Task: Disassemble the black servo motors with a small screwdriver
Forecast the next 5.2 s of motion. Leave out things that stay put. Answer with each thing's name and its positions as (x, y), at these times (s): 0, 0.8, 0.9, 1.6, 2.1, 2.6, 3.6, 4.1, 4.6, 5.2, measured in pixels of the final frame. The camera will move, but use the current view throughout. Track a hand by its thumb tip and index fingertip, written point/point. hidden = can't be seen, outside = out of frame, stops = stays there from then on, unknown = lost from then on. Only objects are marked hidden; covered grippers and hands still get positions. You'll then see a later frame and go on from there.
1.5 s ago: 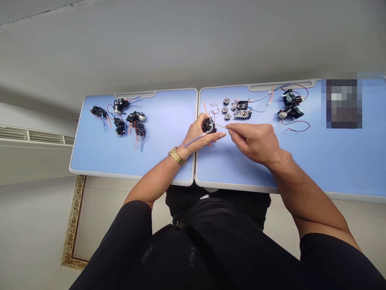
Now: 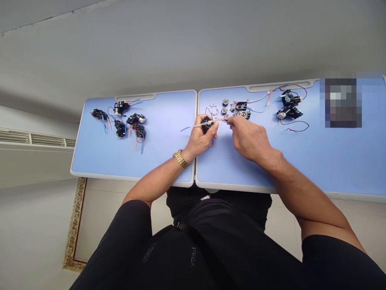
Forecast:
black servo motor: (206, 125) (214, 131) (214, 133) (209, 129) (209, 127) (210, 127) (219, 142) (228, 135) (229, 133) (285, 142)
small screwdriver: (224, 120) (231, 131) (232, 127) (241, 122) (285, 86) (272, 109) (224, 145) (233, 137) (235, 134) (301, 138)
white ribbon cable with blue tip: (198, 126) (203, 129) (202, 127) (207, 120) (272, 82) (255, 99) stops
left hand: (220, 124)/(211, 122) (229, 138)/(218, 129) (230, 139)/(218, 132) (223, 137)/(214, 124) (221, 135)/(212, 124) (221, 134)/(213, 124) (222, 152)/(226, 139) (223, 148)/(228, 133) (223, 142)/(225, 135) (225, 141)/(225, 136)
right hand: (234, 129)/(226, 125) (221, 132)/(224, 137) (220, 132)/(226, 137) (230, 133)/(232, 136) (272, 95)/(277, 102) (269, 112)/(266, 111) (229, 145)/(213, 140) (234, 140)/(228, 133) (234, 138)/(231, 131) (291, 141)/(293, 140)

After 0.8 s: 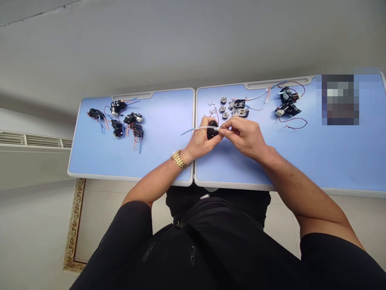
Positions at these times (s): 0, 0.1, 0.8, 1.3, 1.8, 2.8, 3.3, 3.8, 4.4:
black servo motor: (212, 130) (212, 131) (208, 128) (208, 126) (209, 125) (217, 140) (227, 133) (227, 131) (284, 139)
small screwdriver: (230, 129) (230, 125) (239, 120) (283, 83) (270, 107) (223, 144) (231, 135) (234, 132) (300, 136)
white ribbon cable with blue tip: (201, 127) (200, 125) (205, 119) (270, 79) (253, 97) stops
left hand: (227, 136)/(216, 127) (229, 137)/(217, 131) (222, 136)/(212, 122) (219, 133)/(210, 122) (219, 133)/(211, 122) (221, 150)/(225, 138) (222, 147)/(227, 131) (222, 141)/(224, 133) (224, 139)/(224, 134)
right hand: (219, 130)/(223, 135) (219, 130)/(224, 135) (228, 131)/(231, 134) (270, 92)/(275, 100) (267, 109)/(264, 109) (228, 143)/(212, 139) (232, 138)/(227, 131) (232, 136)/(230, 129) (289, 138)/(292, 137)

